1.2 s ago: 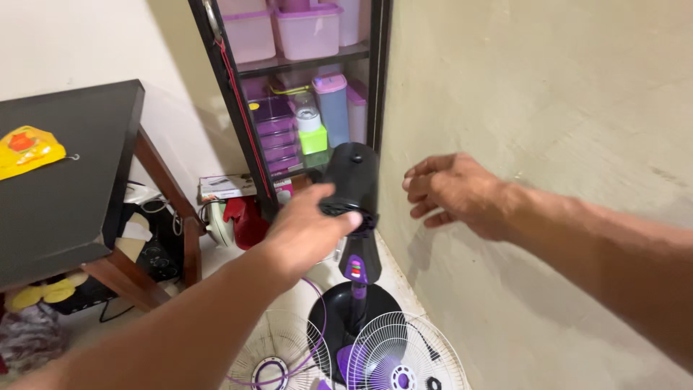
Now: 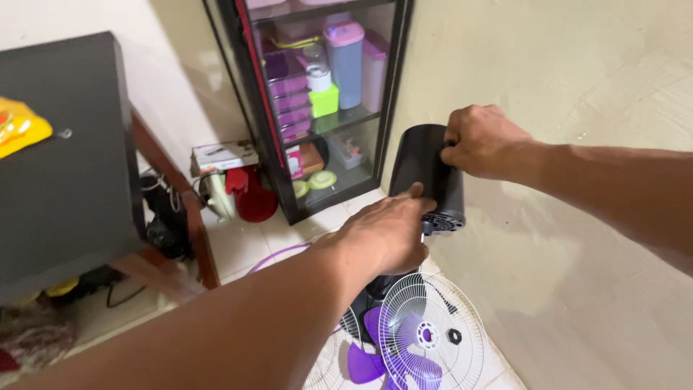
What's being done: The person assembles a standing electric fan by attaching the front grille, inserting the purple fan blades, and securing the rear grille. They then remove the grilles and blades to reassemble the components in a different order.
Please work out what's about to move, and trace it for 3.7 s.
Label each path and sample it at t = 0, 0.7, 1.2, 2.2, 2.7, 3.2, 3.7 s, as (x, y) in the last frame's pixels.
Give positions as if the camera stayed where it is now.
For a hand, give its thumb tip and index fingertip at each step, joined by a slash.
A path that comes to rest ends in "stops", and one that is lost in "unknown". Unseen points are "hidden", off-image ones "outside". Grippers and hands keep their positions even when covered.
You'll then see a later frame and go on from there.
small black oscillation knob pin: hidden (487, 64) (499, 230) (412, 382) outside outside outside
left hand: (415, 245)/(431, 198) (403, 231)/(412, 185) (363, 290)/(343, 239) outside/(304, 372) outside outside outside
right hand: (446, 158)/(456, 147) (506, 64)/(506, 70) (548, 207)/(513, 232) outside outside outside outside

